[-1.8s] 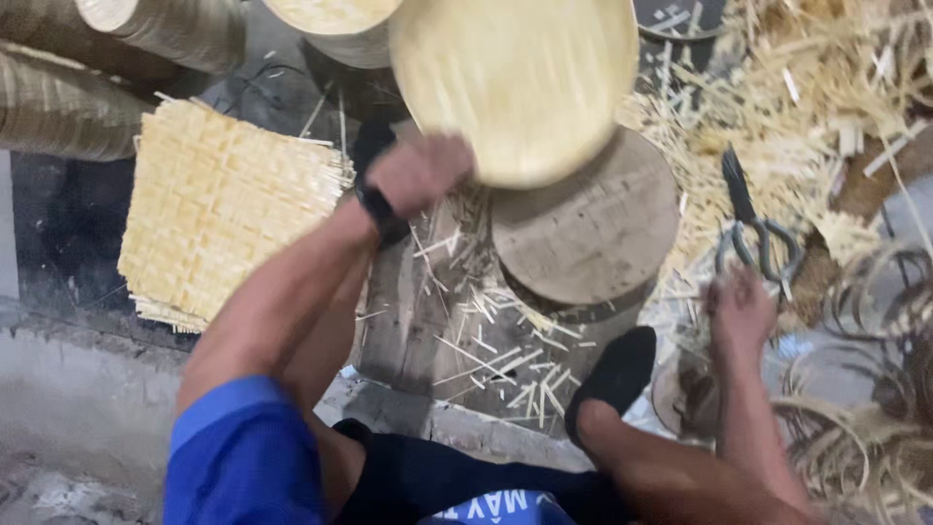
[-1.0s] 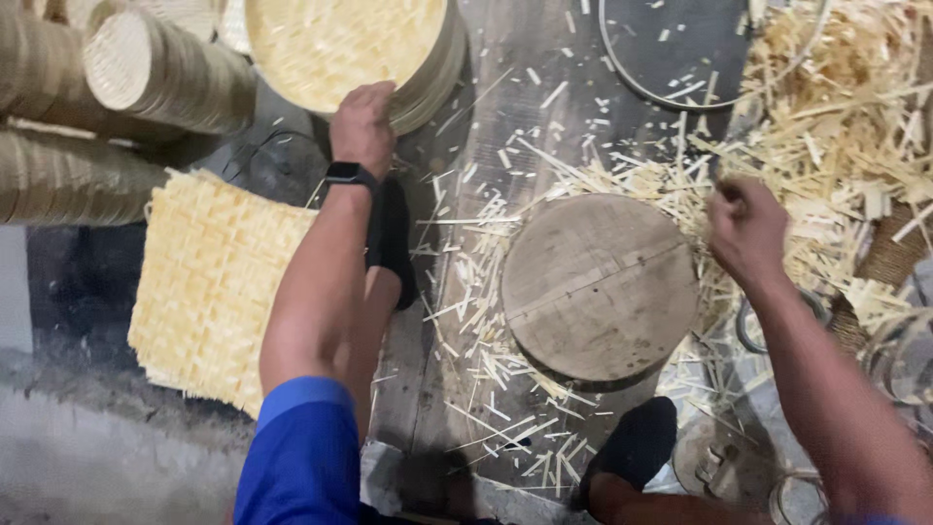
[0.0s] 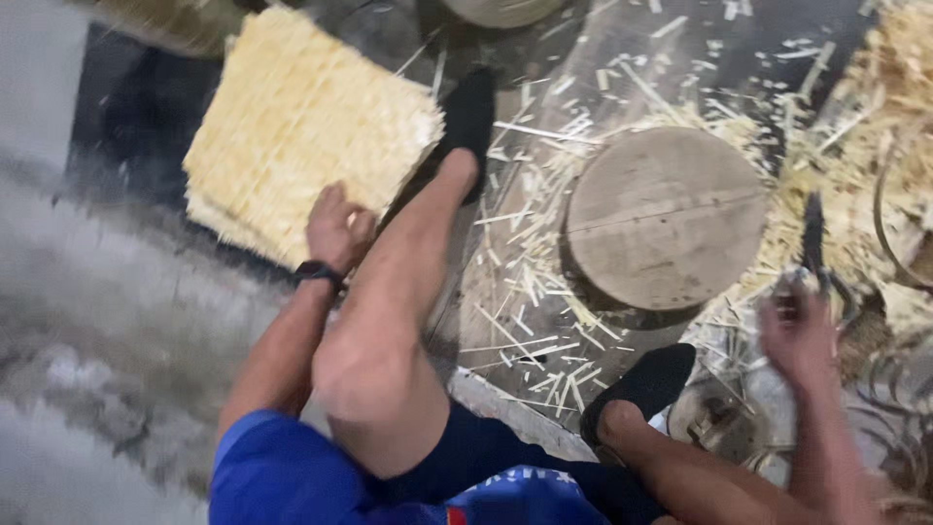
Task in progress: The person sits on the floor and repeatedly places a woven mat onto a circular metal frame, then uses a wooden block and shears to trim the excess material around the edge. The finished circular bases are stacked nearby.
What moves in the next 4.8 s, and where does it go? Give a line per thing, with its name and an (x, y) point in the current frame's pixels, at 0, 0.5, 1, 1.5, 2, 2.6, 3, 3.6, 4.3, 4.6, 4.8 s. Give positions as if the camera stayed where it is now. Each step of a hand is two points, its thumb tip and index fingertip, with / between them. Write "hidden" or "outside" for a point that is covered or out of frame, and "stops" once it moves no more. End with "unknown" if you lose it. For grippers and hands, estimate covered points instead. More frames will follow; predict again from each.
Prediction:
woven bamboo mat: (311, 134) (264, 169) (301, 158) (281, 155) (691, 174) (658, 218) (690, 223) (678, 220) (683, 210) (661, 226) (661, 226)
thin circular hoop frame: (911, 201) (911, 201) (911, 201) (911, 201) (911, 201) (911, 201) (911, 201) (911, 201) outside (766, 138) (720, 145)
left hand: (369, 216)/(359, 205) (248, 176)/(248, 182) (386, 224)/(357, 187) (284, 154)/(279, 157) (604, 302)/(623, 278) (564, 206)/(547, 206) (612, 242)/(596, 226) (579, 211)/(569, 197) (588, 197)/(566, 147) (648, 124)/(677, 109) (580, 138)/(605, 174)
right hand: (762, 301)/(785, 284) (710, 305)/(728, 296) (679, 320)/(682, 312) (686, 323)/(682, 321) (792, 298)/(756, 293) (729, 264)/(787, 255) (655, 279)/(669, 245) (661, 278)/(676, 241) outside outside outside

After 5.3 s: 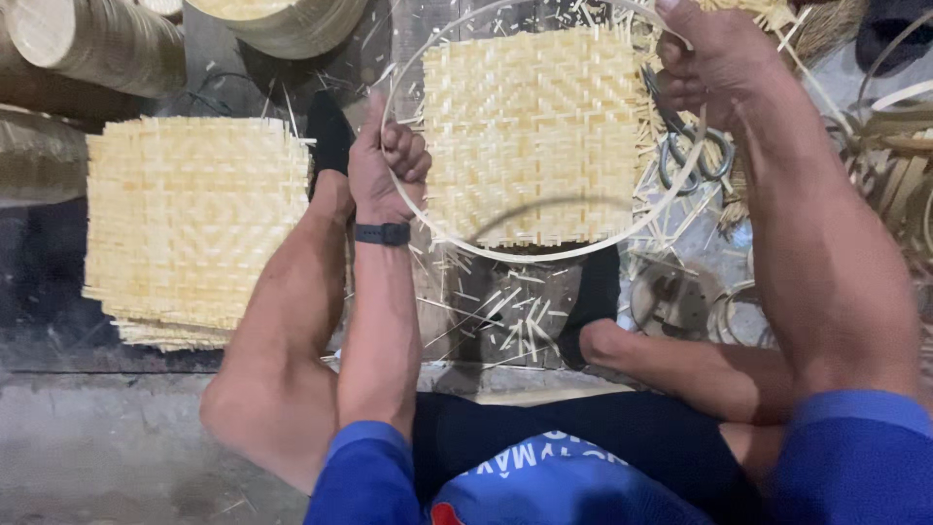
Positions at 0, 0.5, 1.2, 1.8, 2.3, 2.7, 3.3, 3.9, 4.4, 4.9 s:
thin circular hoop frame: (542, 128) (528, 138) (524, 143) (524, 147) (537, 132) (542, 133) (537, 137) stops
left hand: (373, 98)/(387, 147) (433, 132)/(424, 119) (436, 150)/(427, 133) (437, 159)/(431, 156) (474, 93)/(463, 73) (519, 49)/(519, 47) (523, 59)/(514, 79) (519, 55)/(502, 72) (453, 97)/(449, 134) (452, 102)/(452, 131)
right hand: outside/(670, 55) (617, 122)/(622, 114) (610, 143)/(617, 136) (612, 149)/(617, 145) (507, 217)/(525, 157) (496, 228)/(501, 171) (565, 37)/(568, 55) (592, 68)/(588, 92) (485, 60)/(515, 88) (494, 231)/(487, 195)

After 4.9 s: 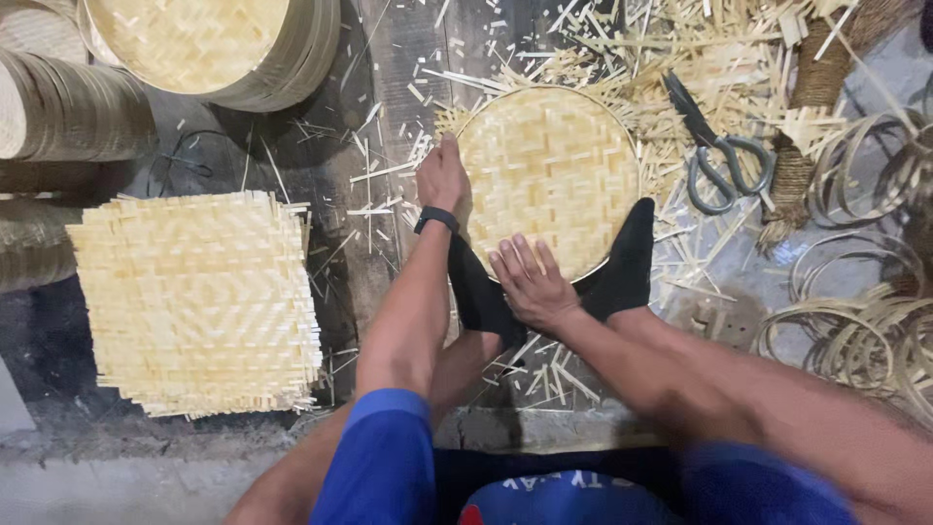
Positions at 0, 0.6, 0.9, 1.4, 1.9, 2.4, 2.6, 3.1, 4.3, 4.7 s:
woven bamboo mat: (547, 184) (533, 214) (531, 194) (552, 239) (553, 301) (566, 316) (565, 314) (481, 277) (468, 253) (461, 230)
thin circular hoop frame: (547, 184) (533, 215) (531, 197) (542, 210) (546, 222) (560, 237) (559, 228) (556, 198) stops
round wooden block: hidden hidden hidden (541, 198) (544, 214) (555, 232) (555, 224) (551, 195) stops
large metal shears: (713, 144) (713, 144) (713, 144) (713, 144) (713, 144) (713, 144) (713, 146) (705, 194) (653, 157) (653, 152)
left hand: (447, 135)/(453, 160) (402, 192)/(398, 191) (416, 178)/(433, 179) (396, 184)/(436, 187) (529, 229)/(475, 202) (529, 234)/(499, 197) (559, 214)/(510, 185) (602, 225)/(589, 171) (576, 251)/(597, 192) (562, 261)/(598, 215)
right hand: (504, 286)/(494, 252) (672, 222)/(683, 203) (635, 170)/(636, 178) (676, 154)/(637, 160) (555, 202)/(544, 150) (572, 215)/(575, 171) (693, 174)/(713, 157) (695, 233)/(709, 223) (656, 178)/(686, 170) (663, 168)/(682, 153)

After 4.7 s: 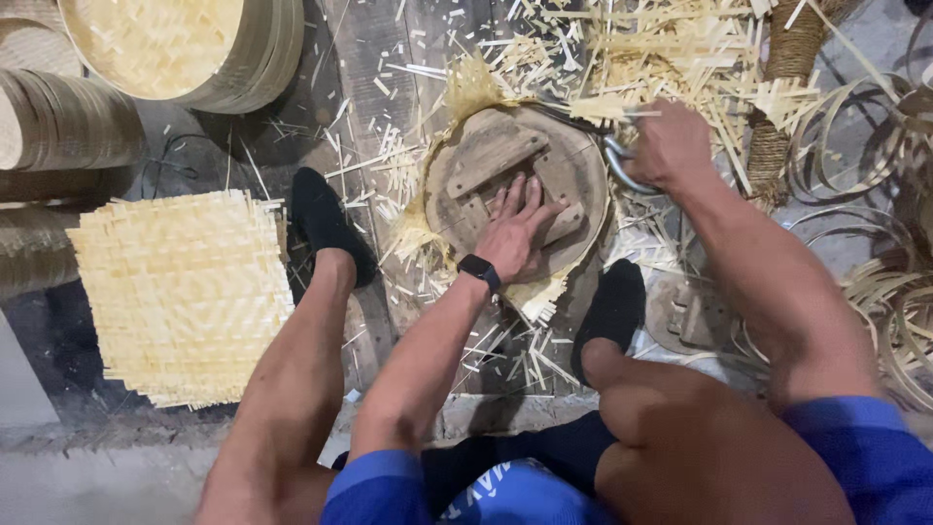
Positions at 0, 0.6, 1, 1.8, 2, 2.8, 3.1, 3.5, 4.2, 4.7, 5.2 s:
woven bamboo mat: (420, 233) (403, 176) (412, 157) (464, 107) (512, 98) (438, 126) (445, 119) (488, 115) (544, 125) hidden hidden
thin circular hoop frame: (516, 197) (505, 205) (509, 204) (502, 208) (501, 206) (504, 203) (507, 202) (502, 213) (509, 212) (503, 217) (491, 218)
round wooden block: (516, 194) (505, 202) (509, 201) (502, 205) (501, 204) (504, 203) (507, 202) (502, 211) (508, 210) (503, 216) (491, 217)
large metal shears: (612, 140) (612, 144) (595, 141) (573, 136) (606, 148) (608, 145) (591, 138) (589, 149) (633, 153) (638, 138) (629, 138)
left hand: (530, 257)/(559, 208) (560, 254)/(532, 190) (548, 269)/(538, 202) (565, 211)/(500, 160) (552, 231)/(512, 165) (529, 265)/(545, 190) (518, 265)/(551, 198) (562, 224)/(507, 186) (540, 266)/(529, 202) (516, 271)/(529, 216) (518, 251)/(498, 195)
right hand: (624, 155)/(643, 138) (624, 166)/(643, 159) (617, 161)/(640, 141) (604, 173)/(618, 136) (616, 166)/(640, 156) (618, 166)/(647, 153) (614, 162)/(645, 152) (627, 142)/(629, 134) (625, 171)/(640, 158) (657, 159)/(669, 151) (629, 160)/(656, 149)

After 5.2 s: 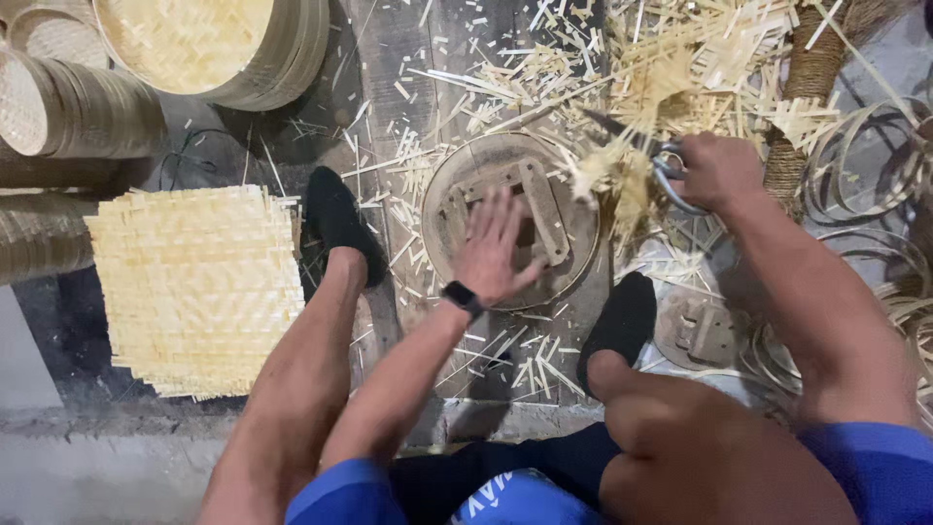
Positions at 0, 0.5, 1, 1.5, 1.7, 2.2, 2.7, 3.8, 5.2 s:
thin circular hoop frame: (510, 220) (514, 221) (519, 227) (519, 227) (521, 220) (525, 228) (517, 226) (532, 205) (506, 175)
round wooden block: (510, 219) (514, 220) (519, 225) (519, 225) (519, 225) (525, 230) (516, 227) (531, 200) hidden
large metal shears: (653, 149) (663, 148) (780, 240) (768, 56) (695, 151) stops
left hand: (534, 254)/(518, 198) (567, 260)/(538, 192) (573, 267)/(540, 199) (543, 228)/(533, 193) (534, 151)/(529, 132) (556, 146)/(544, 139) (455, 179)/(445, 178) (489, 266)/(481, 262) (552, 254)/(549, 217)
right hand: (652, 171)/(680, 161) (675, 155)/(683, 145) (750, 244)/(772, 251) (760, 64)/(784, 88) (688, 174)/(718, 157) (602, 212)/(610, 214) (597, 242)/(603, 236) (551, 220)/(569, 185) (616, 268)/(597, 280)

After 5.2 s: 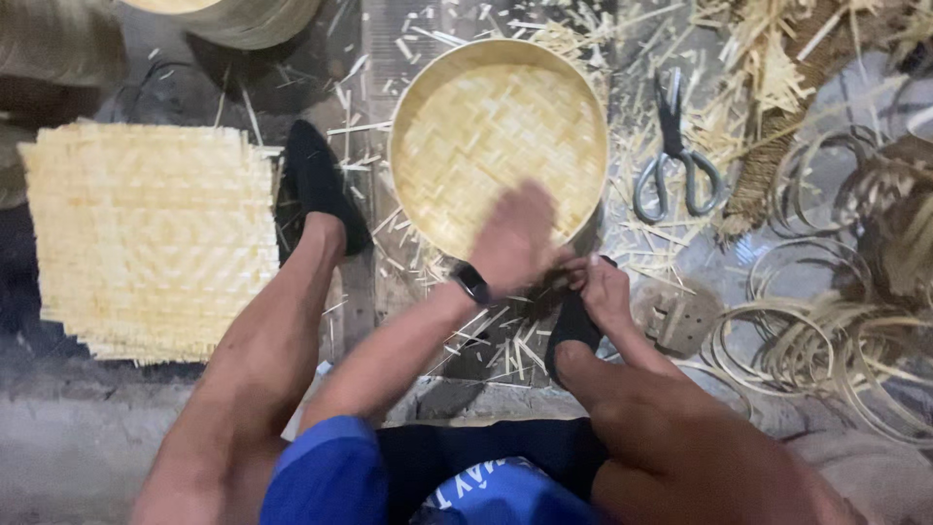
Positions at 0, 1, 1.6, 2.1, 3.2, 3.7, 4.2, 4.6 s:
woven bamboo mat: (499, 153) outside hidden hidden hidden hidden hidden hidden
woven bamboo mat: (153, 238) (153, 238) (134, 240) (20, 250) (500, 157) (488, 150) (499, 149) (503, 151)
thin circular hoop frame: (499, 150) outside hidden hidden hidden hidden hidden hidden
left hand: (537, 236)/(538, 198) (203, 25)/(213, 2) (283, 222)/(201, 202) (126, 208)/(96, 174) (411, 187)/(399, 179) (413, 142)/(336, 120) (408, 181)/(401, 180) (431, 201)/(424, 197)
right hand: (593, 255)/(571, 267) (588, 244)/(573, 261) (587, 247)/(573, 265) (600, 231)/(586, 253) (538, 182)/(577, 130) (591, 245)/(600, 258) (585, 173)/(615, 148) (502, 223)/(502, 180)

